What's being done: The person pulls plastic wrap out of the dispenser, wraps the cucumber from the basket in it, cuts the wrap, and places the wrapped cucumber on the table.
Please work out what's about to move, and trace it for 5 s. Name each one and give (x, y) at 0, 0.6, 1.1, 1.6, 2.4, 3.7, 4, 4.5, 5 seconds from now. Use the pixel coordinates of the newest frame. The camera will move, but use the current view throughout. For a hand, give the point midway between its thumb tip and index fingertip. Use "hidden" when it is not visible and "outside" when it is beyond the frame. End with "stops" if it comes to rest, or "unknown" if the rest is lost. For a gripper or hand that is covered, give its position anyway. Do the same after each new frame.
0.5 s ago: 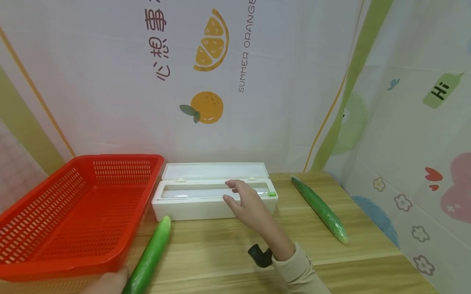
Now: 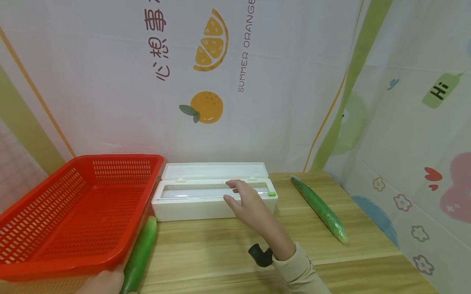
clear plastic wrap sheet: (210, 194) (210, 194) (210, 194) (218, 196) (218, 194) (218, 187) (218, 187) (216, 189) (213, 187)
right hand: (222, 190) (247, 181) (260, 192) (251, 197) (251, 194) (252, 184) (255, 185) (257, 187) (257, 179)

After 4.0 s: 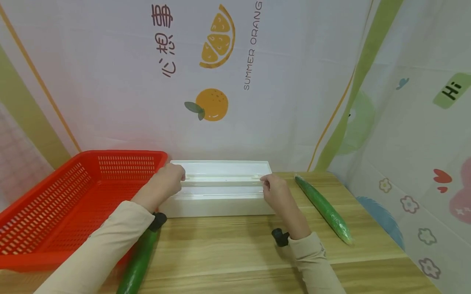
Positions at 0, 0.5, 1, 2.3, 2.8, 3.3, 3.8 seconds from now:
clear plastic wrap sheet: (223, 185) (221, 187) (219, 184) (219, 167) (220, 161) (220, 156) (220, 153)
left hand: (176, 184) (173, 186) (170, 180) (164, 145) (165, 130) (162, 118) (158, 111)
right hand: (259, 183) (261, 186) (262, 177) (267, 148) (269, 137) (270, 125) (269, 121)

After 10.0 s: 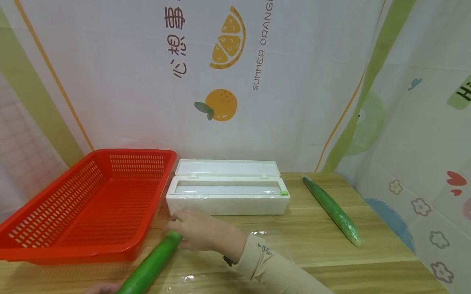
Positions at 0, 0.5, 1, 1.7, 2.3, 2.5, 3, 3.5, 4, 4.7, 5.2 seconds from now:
green cucumber: (149, 267) (148, 265) (176, 257) (229, 247) (231, 255) (230, 256) (230, 261) stops
clear plastic wrap sheet: (217, 265) (217, 265) (217, 265) (217, 265) (217, 265) (217, 265) (217, 265) (217, 265) (228, 236) stops
right hand: (167, 239) (162, 235) (205, 235) (264, 251) (266, 258) (264, 258) (262, 261) (265, 262) outside (257, 276) (255, 265)

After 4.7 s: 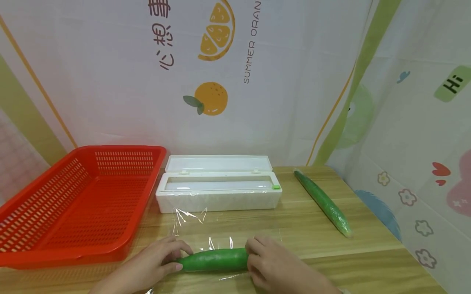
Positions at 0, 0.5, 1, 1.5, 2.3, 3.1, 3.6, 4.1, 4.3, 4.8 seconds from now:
green cucumber: (222, 261) (222, 260) (223, 259) (223, 256) (224, 251) (226, 252) (225, 251) (224, 252) (222, 250) (222, 240)
clear plastic wrap sheet: (219, 233) (219, 230) (220, 227) (220, 226) (220, 223) (220, 223) (220, 223) (220, 223) (221, 222) (220, 216)
left hand: (184, 263) (189, 281) (187, 264) (184, 254) (172, 244) (187, 260) (187, 259) (184, 259) (183, 262) (180, 248)
right hand: (249, 272) (248, 261) (248, 255) (260, 258) (262, 240) (261, 236) (261, 235) (255, 253) (254, 250) (254, 236)

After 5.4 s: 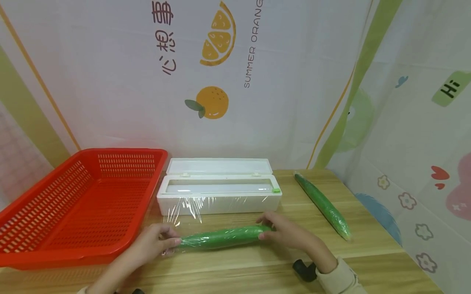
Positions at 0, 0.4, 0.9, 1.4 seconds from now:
green cucumber: (223, 238) (222, 234) (224, 232) (223, 222)
left hand: (176, 244) (176, 235) (176, 232) (176, 221)
right hand: (253, 230) (254, 226) (255, 229) (256, 217)

